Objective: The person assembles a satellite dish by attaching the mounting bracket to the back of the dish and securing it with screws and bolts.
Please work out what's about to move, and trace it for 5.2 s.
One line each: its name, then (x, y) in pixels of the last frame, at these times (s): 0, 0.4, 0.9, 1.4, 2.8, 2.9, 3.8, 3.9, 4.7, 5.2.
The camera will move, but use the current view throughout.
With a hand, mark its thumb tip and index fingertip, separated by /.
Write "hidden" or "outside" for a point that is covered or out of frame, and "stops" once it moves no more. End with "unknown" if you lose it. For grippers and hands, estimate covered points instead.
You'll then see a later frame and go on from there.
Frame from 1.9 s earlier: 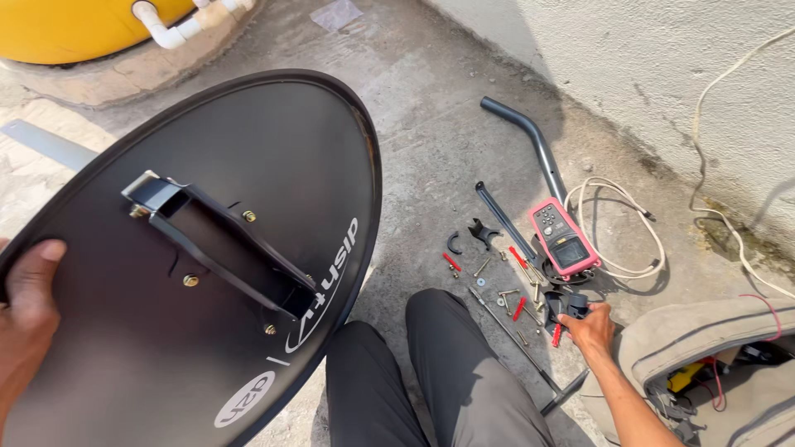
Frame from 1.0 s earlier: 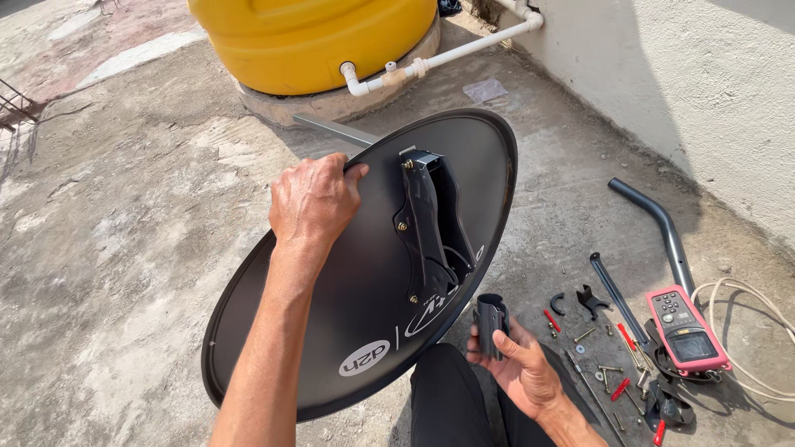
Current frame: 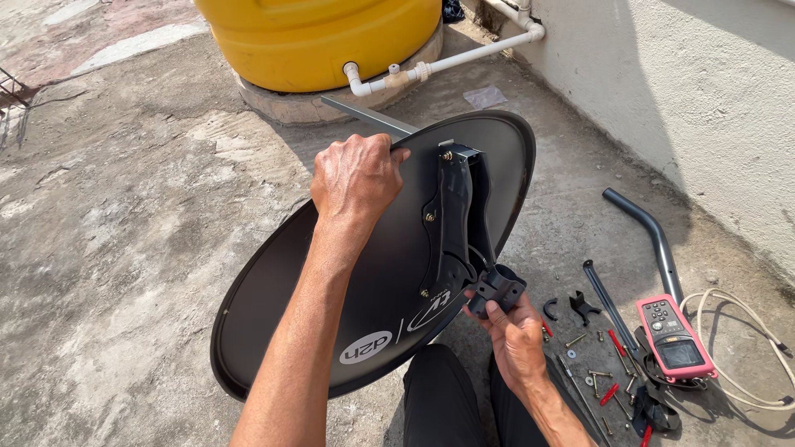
black satellite dish: (376, 258) (374, 260) (368, 260) (366, 263) (360, 252) (362, 253) (354, 250) (357, 247) (348, 254) (368, 259)
black pole clamp bracket: (496, 292) (490, 285) (485, 280) (486, 276) (494, 262) (495, 259) (479, 259) (478, 260) (481, 256) (482, 271)
left hand: (407, 153)/(381, 167) (404, 151)/(380, 166) (403, 149)/(379, 164) (417, 147)/(397, 158) (403, 147)/(404, 160) (404, 150)/(405, 163) (399, 152)/(400, 168) (402, 151)/(404, 168) (398, 145)/(399, 161) (423, 157)/(399, 159)
right hand: (487, 302)/(486, 283) (476, 296)/(481, 279) (477, 293)/(482, 277) (475, 285)/(480, 270) (500, 258)/(505, 252) (499, 257)/(505, 251) (487, 261)/(491, 255) (484, 257)/(489, 250) (490, 258)/(493, 250) (444, 272)/(483, 246)

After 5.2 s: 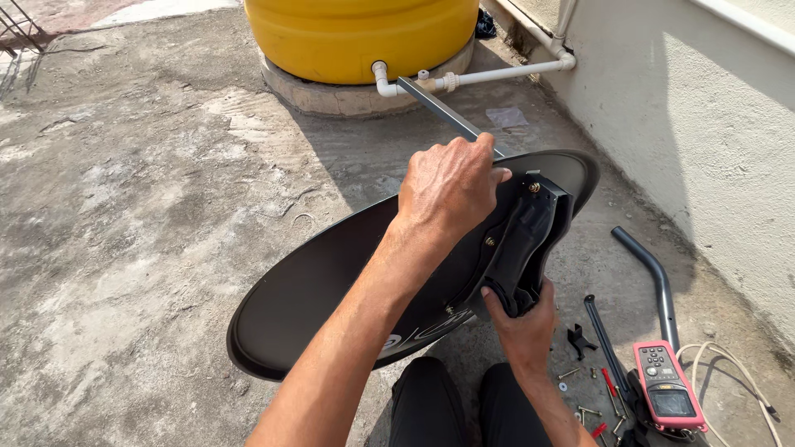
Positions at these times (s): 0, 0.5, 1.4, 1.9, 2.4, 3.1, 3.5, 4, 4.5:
black satellite dish: (414, 267) (444, 279) (474, 312) (456, 308) (445, 294) (432, 286) (425, 283) (418, 283) (434, 284)
black pole clamp bracket: (523, 297) (575, 244) (573, 263) (570, 277) (554, 262) (552, 259) (547, 254) (538, 248) (543, 247)
left hand: (500, 175)/(473, 173) (471, 185)/(460, 172) (502, 196)/(488, 156) (495, 176)/(466, 169) (533, 249)/(526, 241) (525, 246)/(518, 238) (524, 244)/(513, 239) (517, 245)/(509, 240) (524, 244)/(525, 231)
right hand: (484, 292)/(526, 272) (542, 246)/(561, 223) (559, 261)/(555, 237) (575, 248)/(571, 243) (567, 254)/(565, 257) (554, 269)/(571, 262) (550, 264)/(568, 253) (546, 253)/(561, 240) (549, 249)/(561, 241)

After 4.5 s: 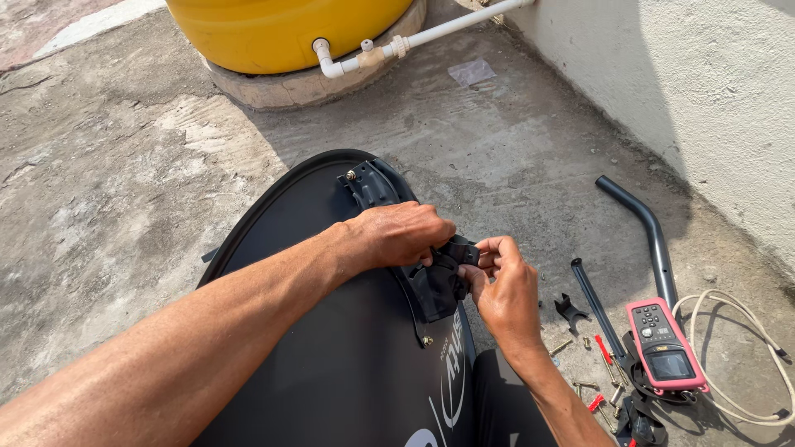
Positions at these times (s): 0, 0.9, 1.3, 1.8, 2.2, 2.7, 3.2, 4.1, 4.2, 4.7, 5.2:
black satellite dish: (329, 335) (352, 303) (356, 307) (355, 305) (349, 306) (341, 323) (321, 319) (291, 362) (285, 366) (300, 373) (317, 387)
black pole clamp bracket: (456, 261) (482, 258) (479, 261) (485, 265) (487, 265) (489, 274) (495, 280) (371, 282) (367, 281) (345, 281) (307, 302)
brass bolt: hidden hidden hidden hidden hidden (618, 371) (568, 315) (428, 312) (454, 347) (466, 377) (499, 356)
left hand: (434, 261)/(434, 244) (449, 246)/(471, 234) (445, 253)/(465, 241) (449, 256)/(470, 242) (456, 258)/(478, 243) (450, 267)/(478, 254) (444, 266)/(493, 250) (340, 272)/(369, 260) (335, 272)/(368, 260) (326, 275)/(348, 256) (276, 303)/(295, 283)
right hand: (463, 262)/(476, 249) (616, 425)/(615, 412) (614, 401)/(616, 399) (606, 393)/(623, 373) (598, 396)/(616, 384) (620, 387)/(625, 386) (578, 319)/(571, 268) (409, 322)/(426, 302) (433, 355)/(451, 337) (464, 379)/(470, 364) (494, 356)/(497, 353)

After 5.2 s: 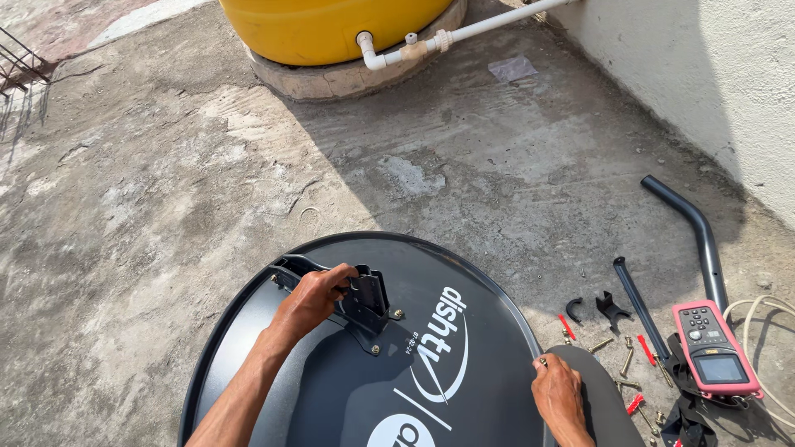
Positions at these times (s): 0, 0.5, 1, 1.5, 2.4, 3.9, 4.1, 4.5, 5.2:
black satellite dish: (366, 379) (380, 374) (409, 365) (428, 354) stops
black pole clamp bracket: (369, 293) (360, 298) (396, 275) (408, 252) (399, 242) stops
brass bolt: (542, 361) (549, 326) (594, 347) (549, 349) (447, 325) (439, 330) (439, 319) (441, 316) (438, 302)
left hand: (335, 294)/(354, 276) (329, 299)/(345, 281) (372, 268)/(388, 252) (393, 263)/(402, 231) (439, 330)/(440, 320) (433, 304)/(433, 317) (432, 296)/(433, 308) (438, 290)/(435, 303) (433, 271)/(428, 286)
right hand: (538, 362)/(540, 359) (547, 328)/(546, 325) (591, 356)/(591, 346) (545, 347)/(541, 342) (464, 334)/(459, 312) (452, 319)/(432, 329) (456, 330)/(451, 321) (455, 314)/(441, 317) (453, 307)/(452, 298)

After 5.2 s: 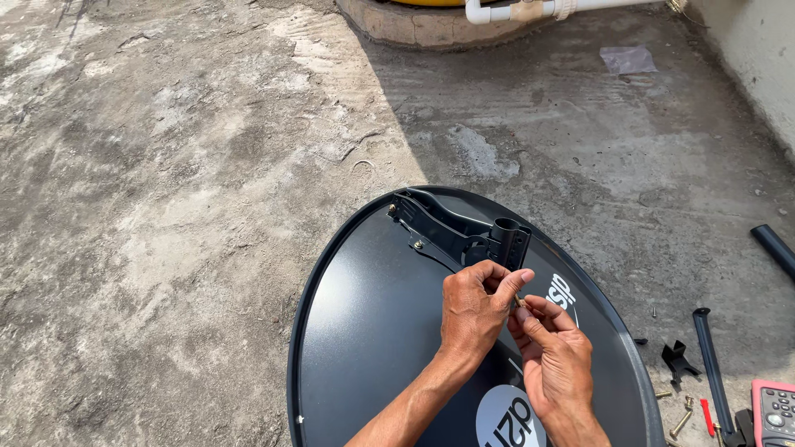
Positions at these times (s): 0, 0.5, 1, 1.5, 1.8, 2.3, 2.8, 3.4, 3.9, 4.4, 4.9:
black pole clamp bracket: (508, 243) (508, 243) (508, 243) (521, 212) (497, 160) (507, 193) (520, 210) (499, 213) (503, 216) (509, 211) (500, 210)
brass bolt: (517, 302) (509, 283) (548, 237) (518, 232) (511, 236) (508, 236) (507, 232) (506, 234) (512, 235) stops
left hand: (529, 269)/(513, 282) (524, 248)/(510, 259) (514, 180)/(499, 156) (512, 199)/(502, 200) (466, 140)/(469, 156) (489, 172)/(487, 196) (512, 196)/(496, 212) (494, 216)/(475, 220) (510, 205)/(475, 224) (530, 206)/(497, 215) (503, 184)/(481, 210)
right hand: (528, 309)/(526, 298) (532, 284)/(512, 278) (549, 234)/(557, 214) (523, 225)/(517, 223) (524, 227)/(516, 228) (516, 224)/(507, 228) (510, 227)/(501, 229) (513, 225)/(505, 228) (523, 223)/(512, 228) stops

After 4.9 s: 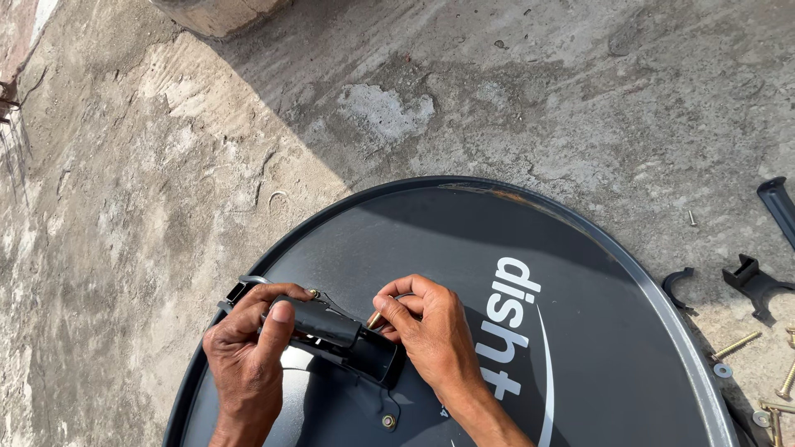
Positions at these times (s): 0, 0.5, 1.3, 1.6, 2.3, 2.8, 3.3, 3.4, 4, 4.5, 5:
black pole clamp bracket: (314, 327) (306, 331) (319, 320) (323, 321) (331, 322) (343, 333) (354, 343) (353, 343) (354, 350) (345, 350) (349, 340)
left hand: (286, 303)/(281, 349) (254, 314)/(274, 337) (301, 317)/(302, 311) (303, 316)/(307, 311) (316, 312)/(305, 309) (357, 323)/(311, 324) (354, 326)/(316, 327) (352, 327)/(316, 327) (358, 329)/(291, 298) (376, 340)/(308, 316) (350, 326)/(316, 300)

